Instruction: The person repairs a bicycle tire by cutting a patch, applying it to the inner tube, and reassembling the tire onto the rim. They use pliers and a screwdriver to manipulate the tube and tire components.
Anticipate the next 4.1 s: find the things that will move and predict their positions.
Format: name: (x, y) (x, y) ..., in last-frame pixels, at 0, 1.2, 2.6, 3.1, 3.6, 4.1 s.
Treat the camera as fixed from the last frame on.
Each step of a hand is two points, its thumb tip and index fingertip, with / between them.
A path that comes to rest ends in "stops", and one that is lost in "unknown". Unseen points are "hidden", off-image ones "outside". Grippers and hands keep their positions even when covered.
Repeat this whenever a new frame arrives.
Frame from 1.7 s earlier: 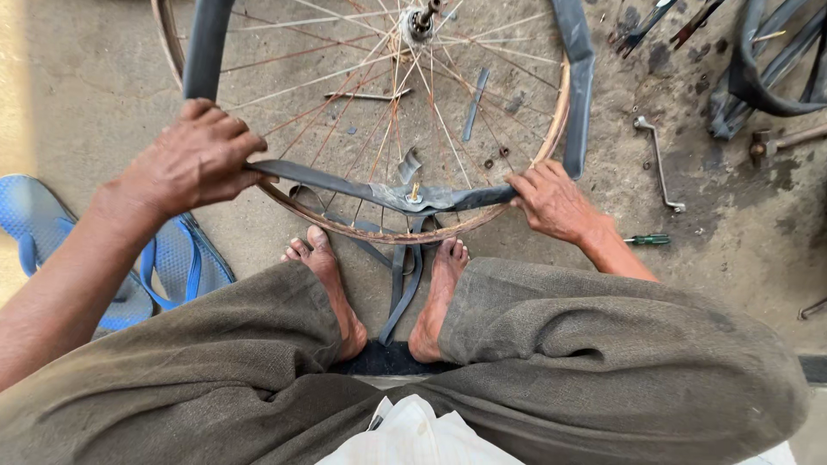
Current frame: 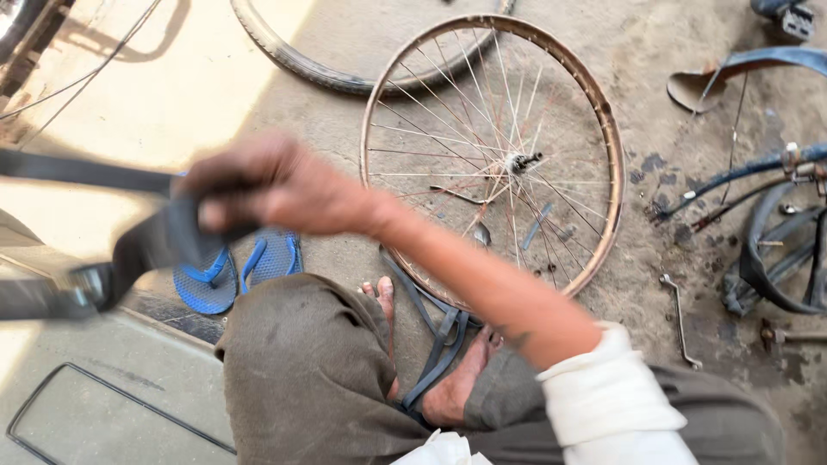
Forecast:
black rubber inner tube: (97, 284) (201, 212) stops
rusty spoked bicycle wheel rim: (514, 165) (520, 180) (488, 97) (488, 126) (485, 124) (478, 117)
worn bicycle tire: (342, 83) (303, 87) hidden (425, 272) (408, 285) (427, 266)
left hand: (112, 128)/(79, 98) (366, 114)/(359, 93) unknown
right hand: (222, 228)/(191, 210) (464, 323)/(446, 297) (476, 255)/(458, 230) (624, 199)/(640, 195) (592, 183)/(614, 176) (620, 177)/(642, 149)

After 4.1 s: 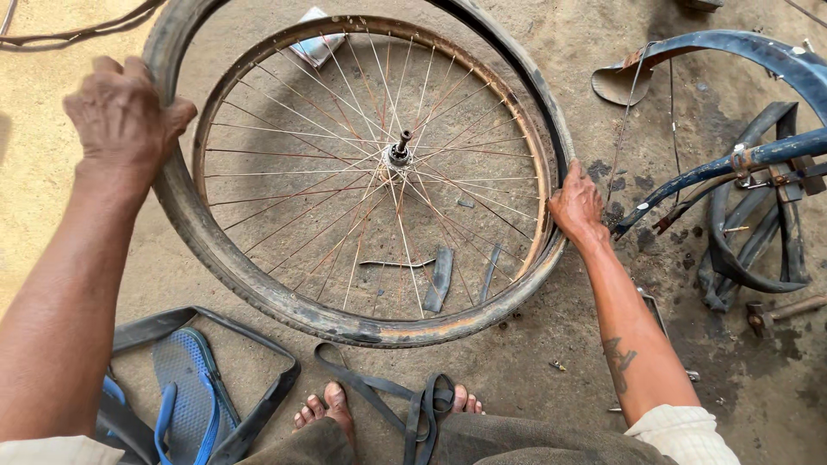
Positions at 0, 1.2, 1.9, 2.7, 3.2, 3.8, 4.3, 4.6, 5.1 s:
rusty spoked bicycle wheel rim: (398, 156) (398, 185) (382, 184) (382, 185) (383, 188) (395, 139) (380, 141) (390, 144) (394, 151)
worn bicycle tire: (381, 335) (382, 338) (379, 349) (353, 359) (333, 357) (344, 315) (355, 318) (347, 318) (368, 332)
left hand: (186, 95)/(140, 88) (172, 133)/(178, 117) (188, 178)/(192, 151) (194, 201)/(193, 166) (196, 229)/(186, 194) (220, 208)/(207, 206) (334, 278)/(334, 254) (423, 336)/(414, 312) (440, 338)/(439, 309)
right hand: (564, 190)/(579, 156) (567, 211)/(586, 177) (584, 212)/(608, 179) (548, 231)/(586, 214) (540, 243)/(555, 233) (522, 247)/(526, 239) (502, 252)/(533, 258) (489, 276)/(495, 265) (487, 278)/(495, 270)

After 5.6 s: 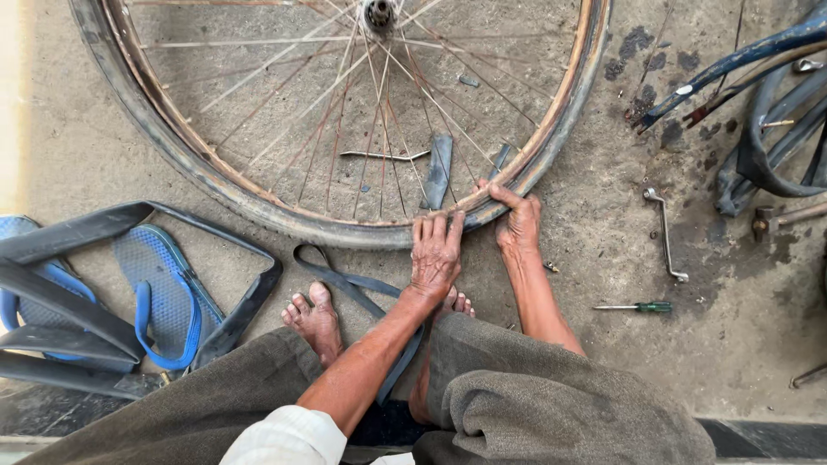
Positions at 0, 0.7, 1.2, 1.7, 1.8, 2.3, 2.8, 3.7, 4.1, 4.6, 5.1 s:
rusty spoked bicycle wheel rim: (377, 15) (388, 39) (388, 38) (379, 55) (375, 63) (386, 70) (382, 91) (358, 7) outside outside (396, 20)
worn bicycle tire: (368, 236) (377, 253) (379, 252) (333, 256) (335, 261) (304, 271) (291, 278) (319, 247) (325, 235) (359, 212) (366, 234)
bent metal tire lever: (385, 156) (385, 156) (385, 156) (385, 156) (385, 156) (385, 156) (385, 156) (385, 156) (376, 153) (443, 186) (544, 235)
left hand: (449, 246)/(456, 211) (460, 253)/(463, 215) (466, 249)/(461, 216) (413, 255)/(391, 242) (422, 262)/(399, 246) (408, 211)/(403, 205) (389, 172)/(388, 170) (441, 250)/(440, 210) (427, 207)/(413, 170) (212, 129)/(205, 154) (176, 71)/(151, 84)
right hand: (493, 190)/(493, 179) (511, 191)/(511, 184) (496, 196)/(501, 183) (499, 200)/(503, 183) (504, 198)/(506, 183) (528, 183)/(526, 172) (534, 190)/(540, 176) (457, 252)/(452, 233) (407, 178)/(394, 139) (541, 280)/(541, 271) outside

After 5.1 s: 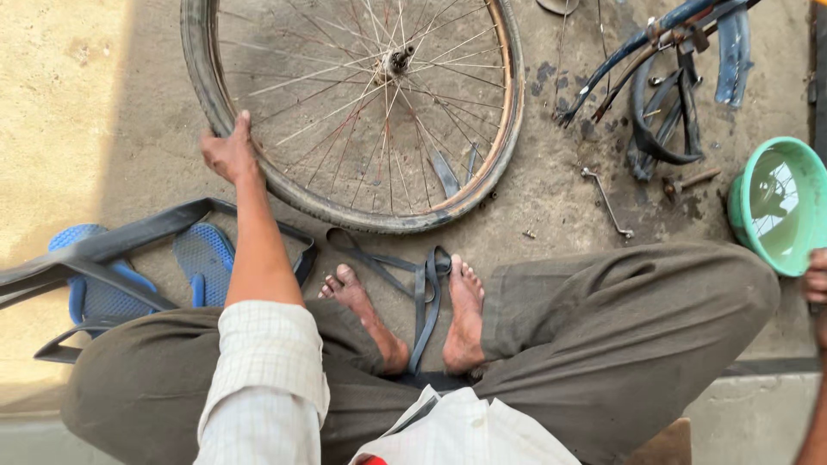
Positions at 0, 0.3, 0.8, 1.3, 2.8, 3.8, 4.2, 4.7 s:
rusty spoked bicycle wheel rim: (394, 62) (397, 62) (392, 68) (396, 69) (400, 68) (417, 57) (414, 54) (406, 67)
worn bicycle tire: (381, 225) (387, 227) (391, 158) (382, 145) (389, 178) (397, 136) (386, 162) (402, 162)
bent metal tire lever: (520, 172) (583, 177) (319, 181) (334, 189) (374, 205) (331, 191) (371, 191) (391, 188)
left hand: (242, 102)/(216, 117) (248, 93)/(225, 124) (253, 115)/(241, 138) (255, 123)/(244, 146) (291, 168)/(297, 194) (285, 115)/(279, 133) (311, 142)/(286, 156) (312, 151)/(303, 168)
right hand: (768, 269)/(779, 255) (605, 199)/(592, 171) (331, 193)/(311, 183) (339, 199)/(320, 202) (385, 214)/(369, 218) (341, 247)/(339, 197) (382, 221)/(365, 201) (406, 200)/(390, 207)

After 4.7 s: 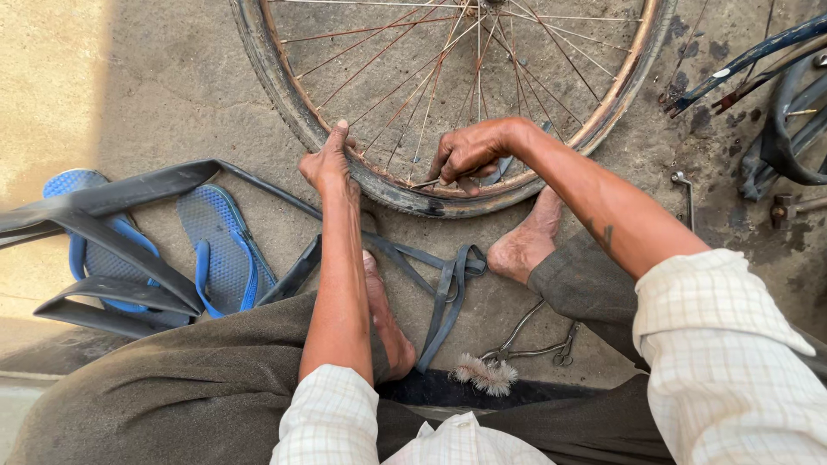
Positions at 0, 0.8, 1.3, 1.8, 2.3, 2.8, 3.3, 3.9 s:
black rubber inner tube: (110, 198) (110, 198) (110, 198) (110, 198) (110, 198) (110, 198) (248, 319) (245, 318)
rusty spoked bicycle wheel rim: (481, 4) outside outside outside outside outside stops
worn bicycle tire: (439, 207) (447, 223) (454, 247) (516, 228) (536, 210) (487, 264) stops
bent metal tire lever: (429, 182) (409, 200) (498, 237) (510, 238) stops
left hand: (342, 107)/(330, 125) (341, 107)/(334, 114) (396, 134)/(372, 108) (378, 174)/(381, 165) (427, 167)/(433, 152) (8, 207)/outside (238, 335)/(224, 322) (235, 348)/(204, 332)
right hand: (447, 185)/(427, 184) (425, 246)/(416, 192) (518, 231)/(507, 211) (453, 217)/(443, 181) (490, 203)/(498, 173) (450, 180)/(445, 160) (329, 276)/(313, 264) (290, 283)/(281, 262)

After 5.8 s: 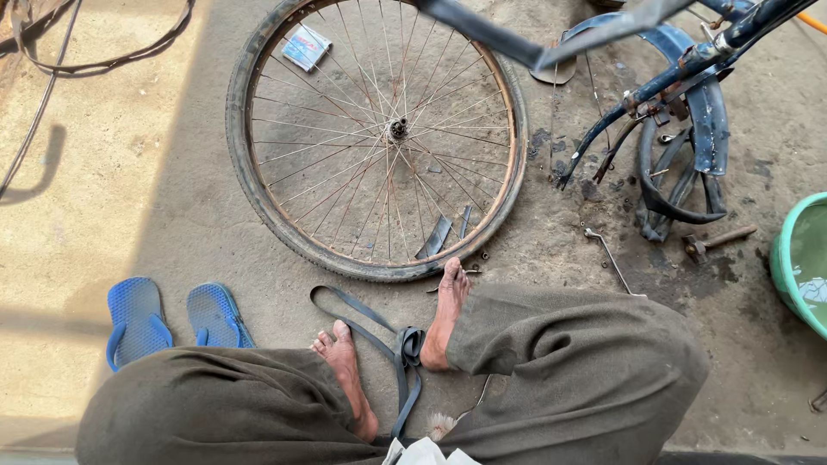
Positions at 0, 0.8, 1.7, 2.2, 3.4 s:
black rubber inner tube: (536, 59) (412, 270) (399, 254) (389, 250) (373, 260)
left hand: (233, 66)/(201, 60) (247, 162)/(233, 152) (338, 253)/(347, 234) (318, 247)/(317, 239) (303, 265)/(310, 239)

